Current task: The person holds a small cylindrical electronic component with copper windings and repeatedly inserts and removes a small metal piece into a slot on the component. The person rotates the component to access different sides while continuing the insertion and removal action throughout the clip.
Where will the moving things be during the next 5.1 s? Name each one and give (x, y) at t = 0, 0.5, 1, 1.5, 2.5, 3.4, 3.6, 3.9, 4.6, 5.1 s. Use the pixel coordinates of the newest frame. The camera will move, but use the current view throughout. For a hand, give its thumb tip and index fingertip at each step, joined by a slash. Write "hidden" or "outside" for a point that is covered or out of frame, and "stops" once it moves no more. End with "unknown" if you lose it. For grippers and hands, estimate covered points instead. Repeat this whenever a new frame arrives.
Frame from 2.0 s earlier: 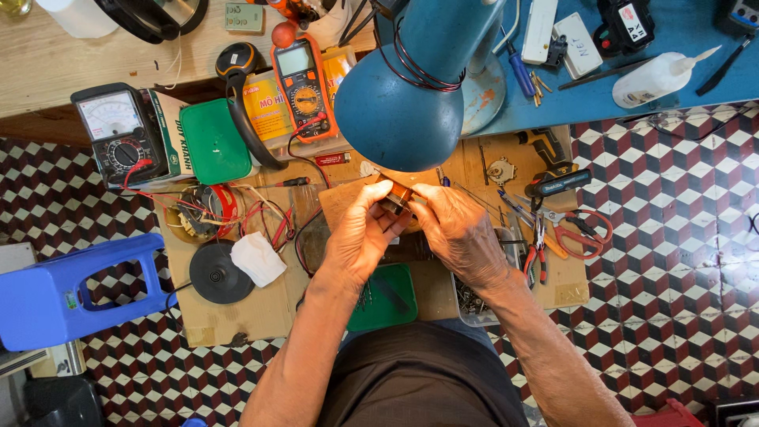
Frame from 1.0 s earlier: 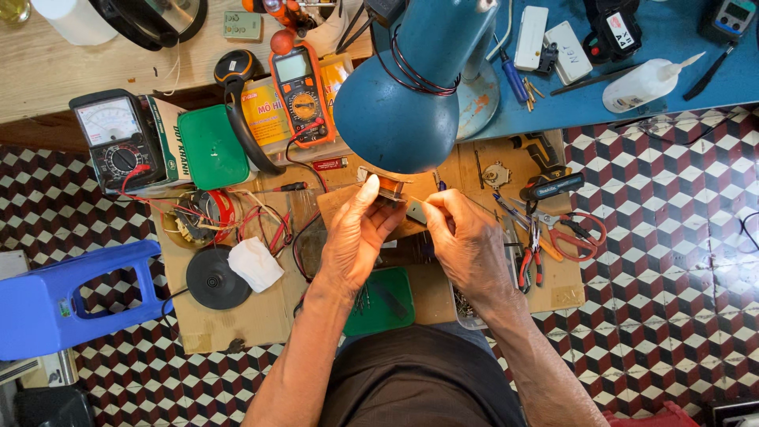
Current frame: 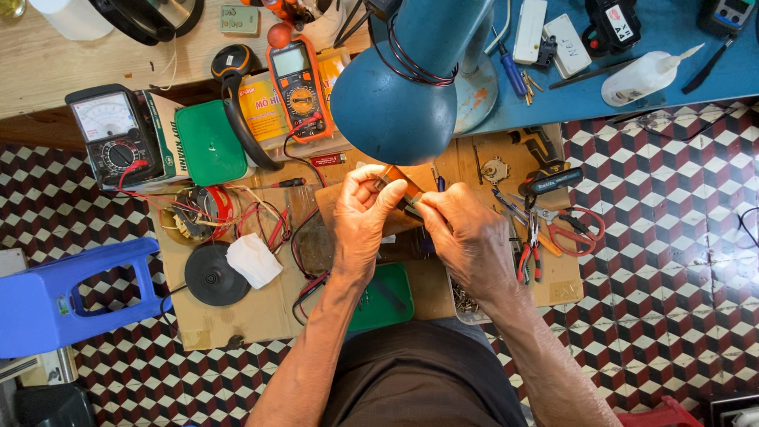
small copper-wound coil component: (401, 190) (403, 196) (409, 210) (406, 210) (417, 221) (418, 219) (417, 217) (417, 218) (393, 185) (395, 185)
left hand: (399, 187)/(387, 170) (403, 189)/(395, 167) (399, 191)/(409, 181) (395, 189)/(415, 198) (412, 217)/(412, 191) (409, 237)/(409, 194) (408, 236)/(410, 193) (406, 236)/(410, 194) (370, 179)/(390, 175) (372, 181)/(391, 179)
right hand: (421, 209)/(424, 201) (422, 208)/(425, 197) (416, 200)/(429, 195) (413, 180)/(423, 174) (420, 182)/(428, 178) (422, 192)/(427, 188) (421, 192)/(428, 188) (426, 187)/(432, 183) (417, 206)/(416, 205) (417, 204)/(418, 205)

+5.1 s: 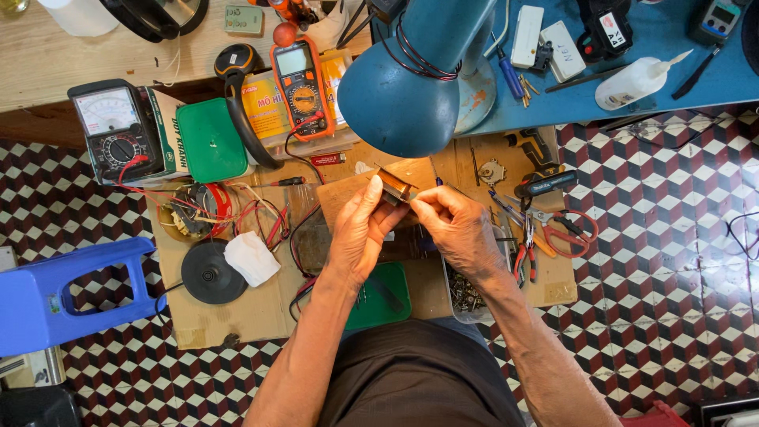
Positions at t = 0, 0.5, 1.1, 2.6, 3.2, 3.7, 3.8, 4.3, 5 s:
small copper-wound coil component: (394, 186) (397, 186) (399, 190) (413, 219) (420, 198) (436, 180) (438, 176) stops
left hand: (372, 182)/(390, 181) (377, 182)/(382, 177) (393, 194)/(384, 177) (404, 218)/(406, 192) (404, 183)/(414, 176) (442, 190)/(420, 154) (445, 188)/(420, 152) (444, 188)/(414, 169) (432, 188)/(413, 169)
right hand: (416, 205)/(417, 206) (420, 207)/(419, 211) (421, 195)/(423, 195) (419, 184)/(423, 187) (442, 170)/(438, 178) (471, 166)/(460, 167) (474, 169)/(462, 169) (477, 173)/(469, 170) (477, 169)/(468, 168)

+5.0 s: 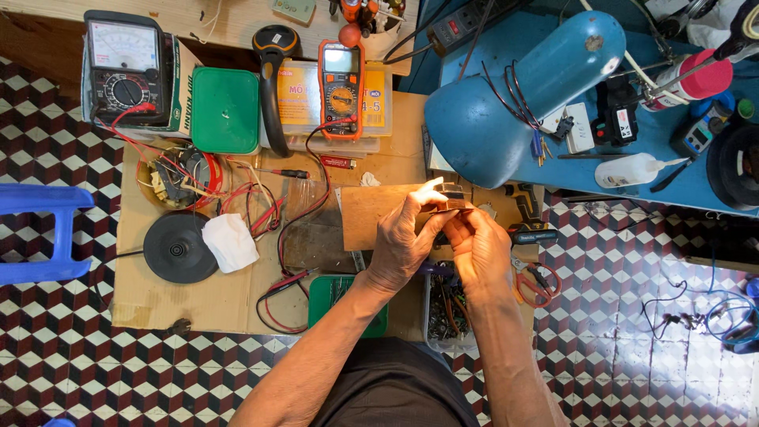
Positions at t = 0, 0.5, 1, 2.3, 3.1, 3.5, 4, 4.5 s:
small copper-wound coil component: (448, 202) (445, 206) (450, 219) (433, 249) (425, 242) (411, 217) (415, 216) (418, 218)
left hand: (447, 214)/(437, 193) (449, 226)/(438, 184) (441, 225)/(432, 205) (425, 270)/(431, 228) (425, 261)/(421, 223) (397, 213)/(403, 207) (400, 212)/(407, 214) (412, 221)/(399, 200)
right hand: (471, 207)/(463, 204) (474, 201)/(465, 201) (482, 206)/(474, 207) (446, 221)/(441, 222) (437, 227)/(427, 234) (438, 237)/(428, 241) stops

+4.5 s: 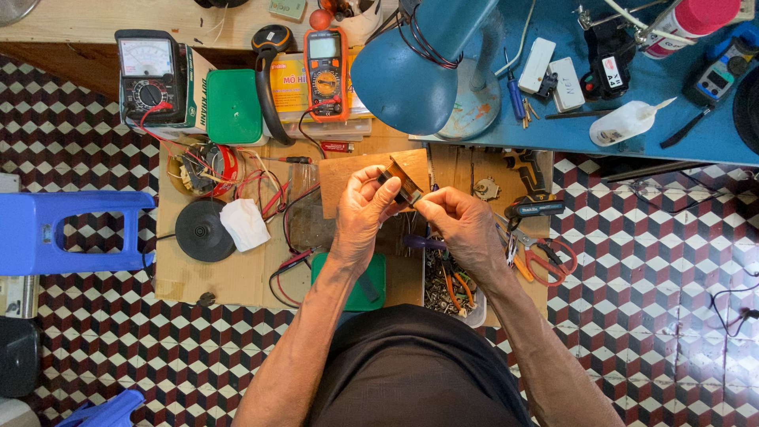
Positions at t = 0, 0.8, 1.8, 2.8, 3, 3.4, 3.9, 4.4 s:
small copper-wound coil component: (402, 184) (409, 211) (416, 214) (412, 216) (405, 206) (390, 187) (388, 189) (396, 186)
left hand: (392, 184)/(385, 170) (407, 216)/(406, 189) (405, 230)/(407, 198) (400, 232)/(402, 203) (398, 218)/(397, 189) (371, 183)/(380, 182) (370, 185)/(378, 181) (383, 189)/(384, 178)
right hand: (422, 204)/(419, 209) (425, 196)/(429, 197) (421, 190)/(422, 191) (416, 195)/(420, 199) (418, 194)/(416, 202) (416, 207)/(413, 215) (410, 207)/(407, 209) (416, 202)/(413, 208)

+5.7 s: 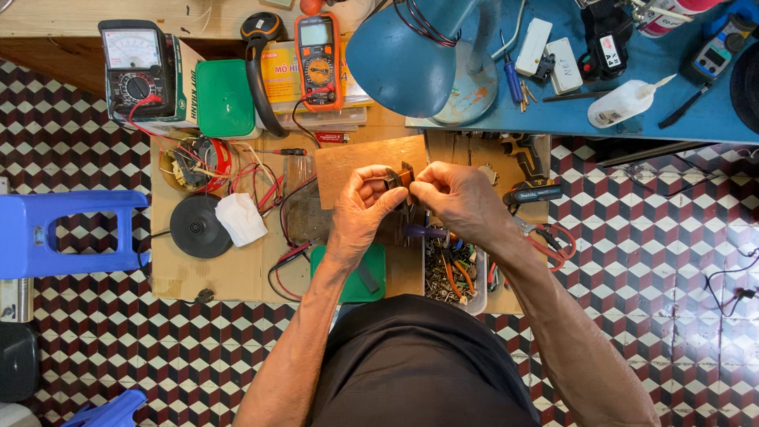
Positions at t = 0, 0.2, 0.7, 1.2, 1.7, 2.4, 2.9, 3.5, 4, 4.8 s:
small copper-wound coil component: (401, 181) (402, 190) (405, 207) (409, 214) (413, 217) (411, 215) (391, 188) (385, 183) stops
left hand: (401, 194)/(391, 172) (398, 200)/(399, 176) (394, 207)/(400, 189) (393, 219)/(401, 198) (400, 235)/(405, 202) (400, 231)/(403, 201) (374, 193)/(379, 176) (366, 184)/(375, 181) (369, 184)/(377, 176) (373, 182)/(369, 172)
right hand: (416, 188)/(418, 193) (417, 190)/(426, 189) (412, 182)/(420, 180) (415, 181)/(418, 181) (417, 186)/(417, 194) (416, 180)/(416, 185) (411, 189)/(408, 197) (409, 204)/(407, 210) (413, 195)/(411, 202) (403, 198)/(409, 173)

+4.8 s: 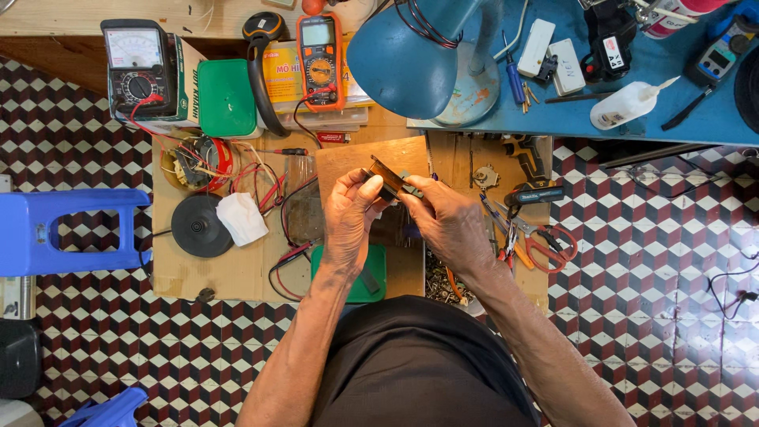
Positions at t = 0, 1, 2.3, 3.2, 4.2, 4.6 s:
small copper-wound coil component: (387, 179) (391, 178) (388, 177) (388, 178) (401, 187) (399, 190)
left hand: (373, 181)/(369, 171) (381, 180)/(374, 168) (372, 177)/(375, 168) (369, 178)/(375, 178) (396, 186)/(392, 168) (388, 185)/(395, 178)
right hand: (403, 198)/(409, 173) (412, 194)/(418, 177) (415, 202)/(425, 186) (412, 201)/(420, 202) (412, 199)/(416, 192) (409, 197)/(414, 190)

